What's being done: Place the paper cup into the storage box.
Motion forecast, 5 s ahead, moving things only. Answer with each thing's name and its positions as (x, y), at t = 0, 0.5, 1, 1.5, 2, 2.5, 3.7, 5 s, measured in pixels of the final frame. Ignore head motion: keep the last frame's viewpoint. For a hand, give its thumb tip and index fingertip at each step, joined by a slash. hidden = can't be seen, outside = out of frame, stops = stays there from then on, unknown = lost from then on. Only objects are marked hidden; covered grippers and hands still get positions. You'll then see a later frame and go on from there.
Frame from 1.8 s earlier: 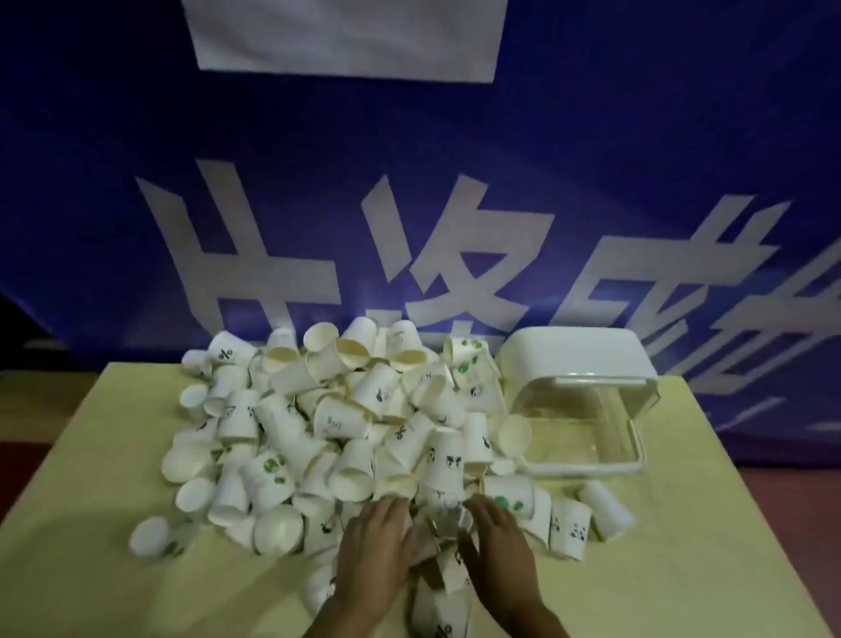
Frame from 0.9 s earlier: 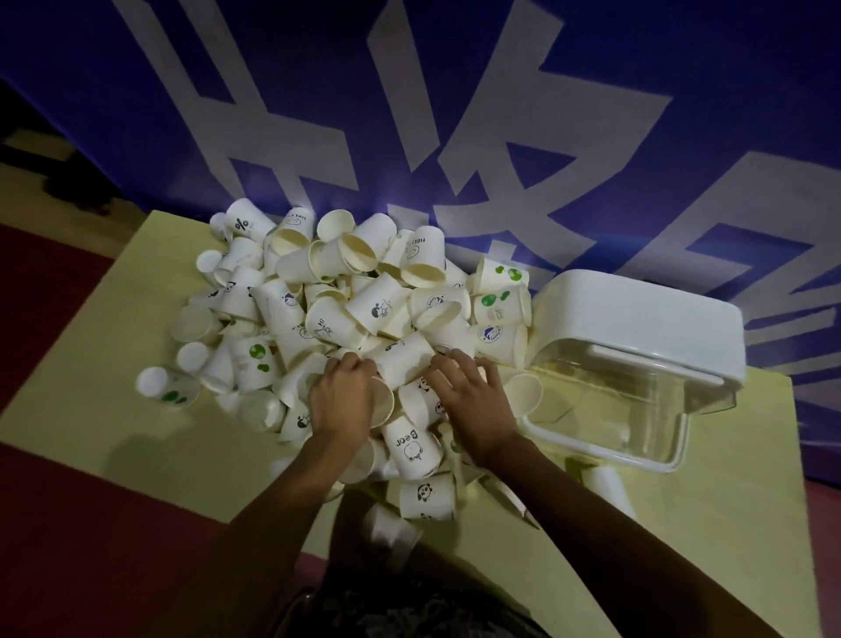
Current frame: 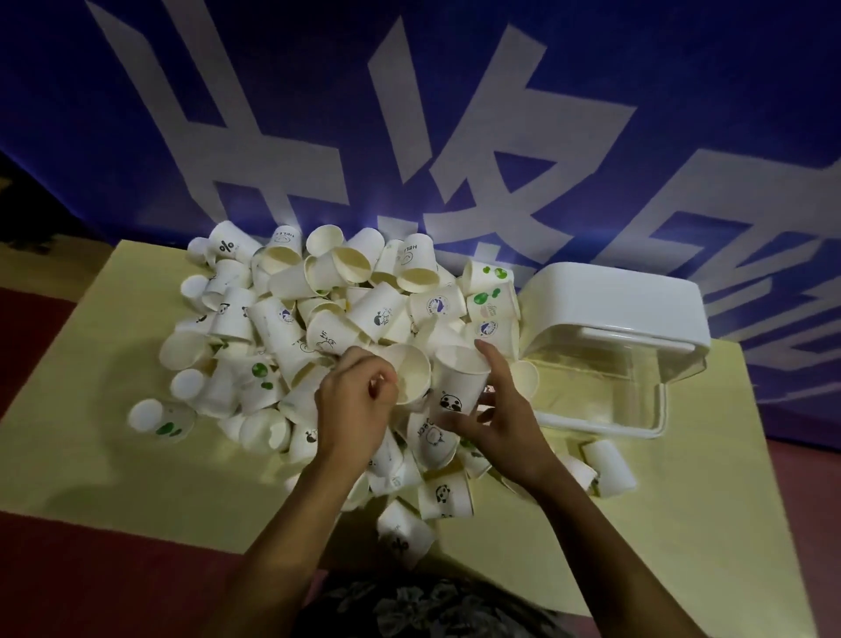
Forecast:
white paper cup: (401, 375) (494, 359) (608, 377) (589, 384) (587, 387) (587, 387) (587, 387) hidden
paper cup with black cartoon print: (456, 385) (563, 392) (674, 404) (634, 400) (633, 401) (633, 401) (633, 401) hidden
paper cup with small dark print: (610, 467) (610, 467) (610, 467) (610, 467) (610, 467) (612, 467) (609, 466) (642, 399)
white printed paper cup: (531, 469) (531, 469) (531, 469) (531, 469) (531, 469) (531, 469) (539, 473) (591, 384)
left hand: (384, 385)/(392, 386) (487, 396)/(494, 388) (610, 401)/(615, 393) (593, 404)/(596, 402) (598, 428)/(601, 421) (549, 473)/(556, 433) (536, 489)/(550, 455) (583, 396)/(583, 392)
right hand: (441, 417)/(475, 341) (564, 417)/(559, 417) (676, 431)/(669, 424) (652, 439)/(639, 428) (662, 430)/(655, 432) (630, 484)/(627, 498) (632, 486)/(626, 486) (652, 441)/(653, 445)

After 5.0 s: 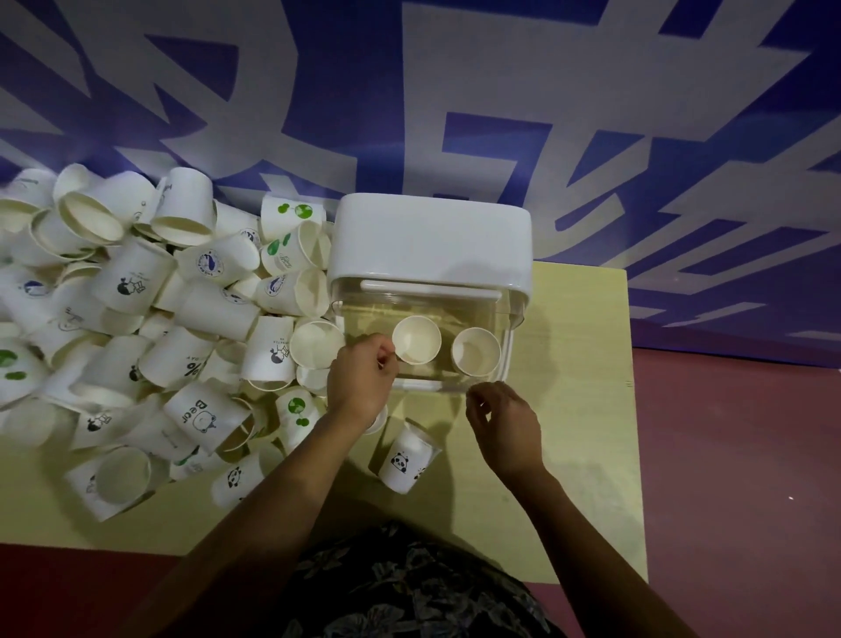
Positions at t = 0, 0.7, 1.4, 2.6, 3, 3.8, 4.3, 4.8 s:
paper cup with panda print: (407, 459) (392, 452) (408, 451) (503, 346) (499, 339) (477, 349) stops
white printed paper cup: (372, 418) (364, 419) (378, 441) (416, 326) (403, 330) (409, 342) (439, 335) (439, 335)
paper cup with bear print: (208, 416) (208, 416) (208, 416) (208, 416) (208, 416) (208, 416) (215, 422) (178, 419)
paper cup with green print: (300, 416) (300, 416) (300, 416) (300, 416) (300, 416) (300, 416) (300, 416) (292, 431)
left hand: (391, 358)/(394, 352) (373, 429)/(363, 393) (365, 462)/(401, 396) (407, 358)/(410, 357) (408, 371)/(416, 353) (386, 373)/(392, 365) (229, 438)/(226, 407) (144, 398)/(167, 380)
right hand: (472, 401)/(472, 406) (411, 452)/(416, 449) (420, 436)/(417, 438) (507, 379)/(510, 368) (493, 376)/(492, 369) (455, 386)/(453, 382) (320, 440)/(327, 462) (295, 456)/(285, 455)

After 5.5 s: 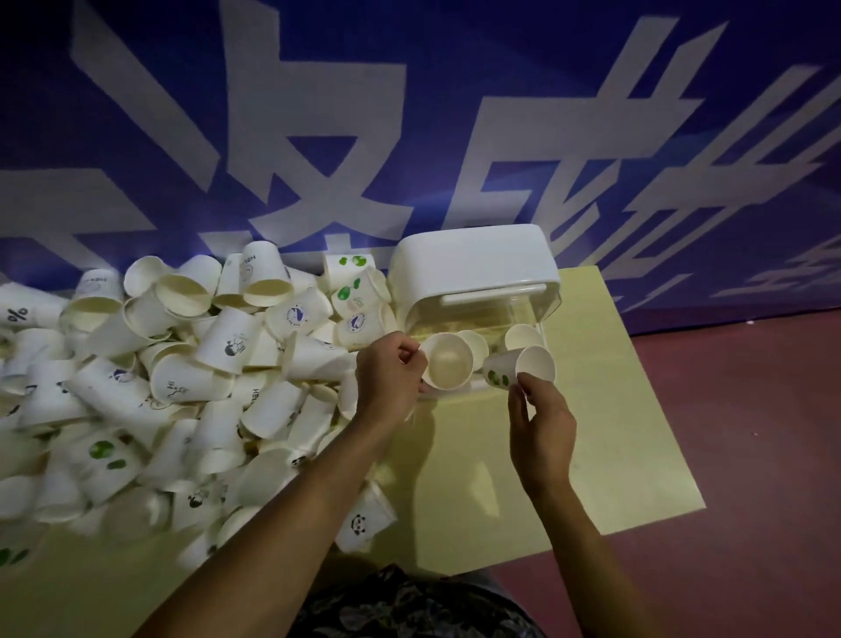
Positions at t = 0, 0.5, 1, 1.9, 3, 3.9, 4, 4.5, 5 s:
paper cup with bear print: (445, 362) (475, 335) (477, 328) (495, 320) (487, 356) (487, 356) (487, 356) hidden hidden
paper cup with green print: (519, 368) (536, 341) (526, 342) (528, 339) (526, 347) (526, 347) (526, 347) hidden hidden
paper cup with green print: (317, 479) (317, 479) (317, 479) (317, 479) (341, 453) (416, 409) (442, 388) (491, 337) (483, 352)
paper cup with panda print: (364, 518) (364, 518) (364, 518) (364, 518) (364, 518) (491, 423) (522, 401) (555, 332) (531, 342)
left hand: (416, 355)/(421, 356) (453, 352)/(455, 344) (457, 340)/(459, 339) (475, 331)/(475, 323) (345, 474)/(344, 452) (416, 436)/(419, 428) (442, 416)/(444, 409) (510, 352)/(512, 350) (497, 367)/(501, 358)
right hand: (518, 392)/(514, 383) (539, 363)/(534, 364) (527, 364)/(521, 365) (530, 366)/(521, 361) (395, 512)/(393, 490) (492, 449)/(491, 435) (520, 429)/(516, 414) (564, 359)/(556, 358) (542, 369)/(539, 373)

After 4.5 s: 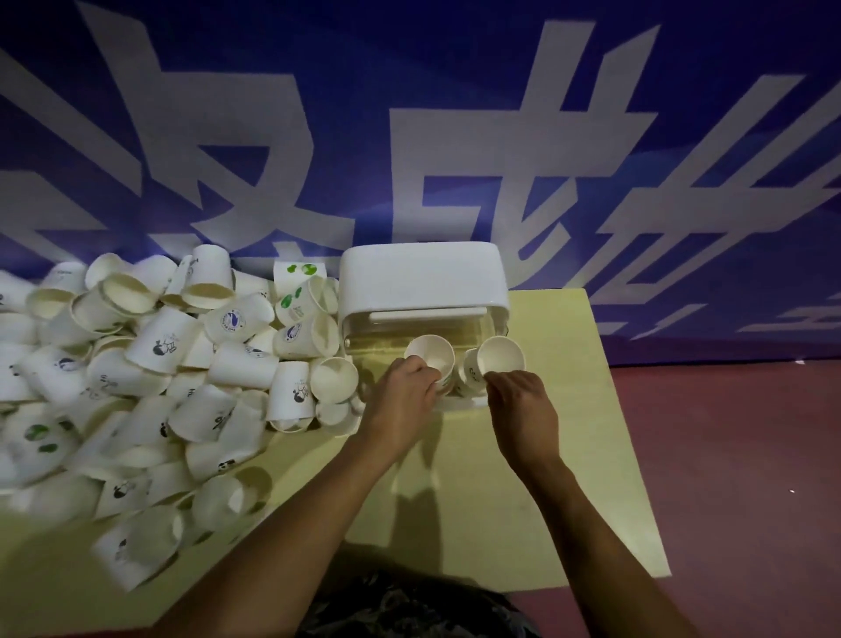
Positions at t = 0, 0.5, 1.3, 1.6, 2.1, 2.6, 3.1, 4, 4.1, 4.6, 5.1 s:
paper cup with panda print: (494, 360) (480, 367) (469, 369) (469, 369) (469, 369) (469, 369) hidden hidden hidden hidden hidden
white printed paper cup: (141, 543) (141, 543) (141, 543) (157, 530) (147, 501) (278, 421) (422, 362) (429, 370) stops
paper cup with green print: hidden hidden (247, 580) (240, 564) (255, 519) (359, 428) (485, 361) (477, 372) stops
paper cup with black cartoon print: hidden hidden hidden hidden (130, 554) (130, 554) (130, 554) (130, 554) (130, 554) (153, 535) (164, 539)
left hand: (432, 378)/(439, 377) (432, 392)/(442, 382) (206, 492)/(213, 491) (160, 534)/(153, 525) (142, 515)/(150, 509) (267, 439)/(266, 449) (421, 385)/(430, 386) (367, 406)/(374, 400) (327, 428)/(333, 424) (115, 545)/(111, 524) (106, 552)/(130, 518)
right hand: (497, 391)/(489, 389) (486, 398)/(481, 402) (290, 511)/(275, 505) (251, 539)/(282, 520) (267, 508)/(276, 520) (371, 434)/(370, 440) (486, 386)/(483, 395) (414, 420)/(407, 412) (379, 443)/(373, 435) (232, 542)/(216, 517) (221, 546)/(217, 541)

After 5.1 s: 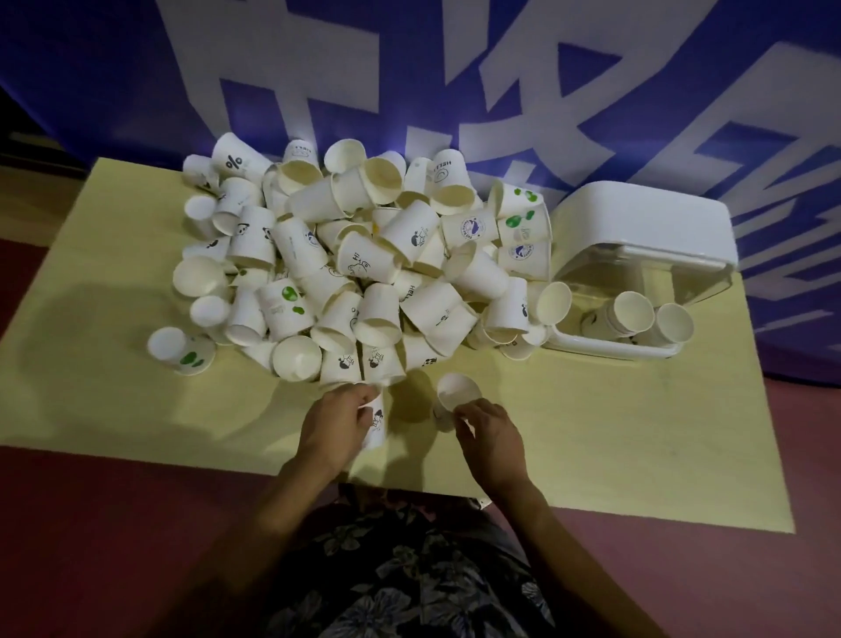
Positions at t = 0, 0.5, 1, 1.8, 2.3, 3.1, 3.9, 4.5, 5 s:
paper cup with black cartoon print: (368, 414) (496, 324) (643, 291) (621, 312) (628, 314) (628, 314) hidden hidden hidden
white paper cup: (455, 397) (576, 348) (719, 321) (671, 321) (674, 323) (674, 323) hidden hidden hidden
white printed paper cup: (477, 274) (477, 274) (477, 274) (477, 274) (477, 274) (486, 253) (661, 283) (628, 312) (629, 312)
white paper cup: (551, 303) (551, 303) (551, 303) (551, 303) (551, 303) (556, 286) (731, 312) (681, 318) (681, 317)
left hand: (366, 408)/(380, 385) (508, 340)/(513, 338) (675, 307)/(674, 309) (648, 325)/(647, 319) (539, 315)/(538, 319) (498, 265)/(495, 258) (678, 301)/(675, 303) (644, 327)/(644, 328) (569, 332)/(562, 308)
right hand: (460, 424)/(456, 419) (577, 377)/(576, 372) (728, 343)/(724, 343) (678, 346)/(675, 345) (608, 340)/(593, 331) (565, 315)/(560, 305) (735, 338)/(730, 330) (688, 339)/(685, 347) (629, 334)/(627, 344)

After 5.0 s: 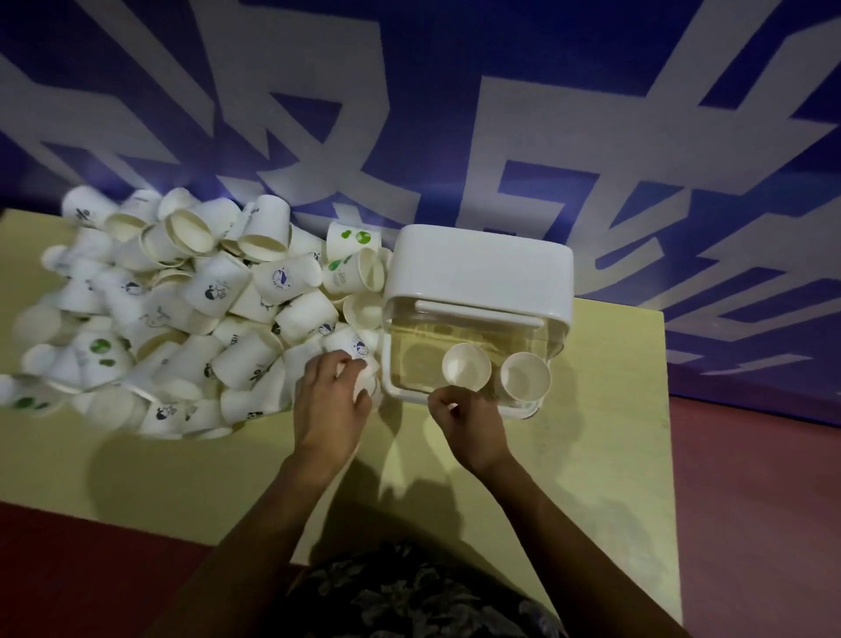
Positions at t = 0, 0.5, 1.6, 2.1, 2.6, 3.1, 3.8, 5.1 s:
paper cup with black cartoon print: (305, 364) (300, 376) (446, 357) (475, 368) (474, 369) (474, 369) (474, 369) hidden
paper cup with blue print: (351, 353) (338, 359) (525, 374) (527, 375) (524, 373) (520, 376) (520, 376) hidden
white paper cup: hidden hidden (321, 406) (321, 406) (321, 406) (318, 406) (305, 395) (474, 362)
white printed paper cup: (362, 389) (362, 389) (362, 389) (362, 389) (362, 389) (362, 389) (356, 383) (538, 372)
left hand: (362, 396)/(359, 367) (278, 379)/(292, 355) (414, 344)/(424, 340) (450, 363)/(452, 361) (435, 370)/(435, 368) (337, 420)/(331, 411) (316, 409)/(306, 411) (471, 398)/(481, 397)
right hand: (433, 400)/(430, 411) (352, 386)/(352, 383) (526, 406)/(524, 395) (533, 414)/(529, 397) (512, 400)/(511, 384) (378, 426)/(364, 388) (346, 403)/(372, 388) (537, 408)/(532, 404)

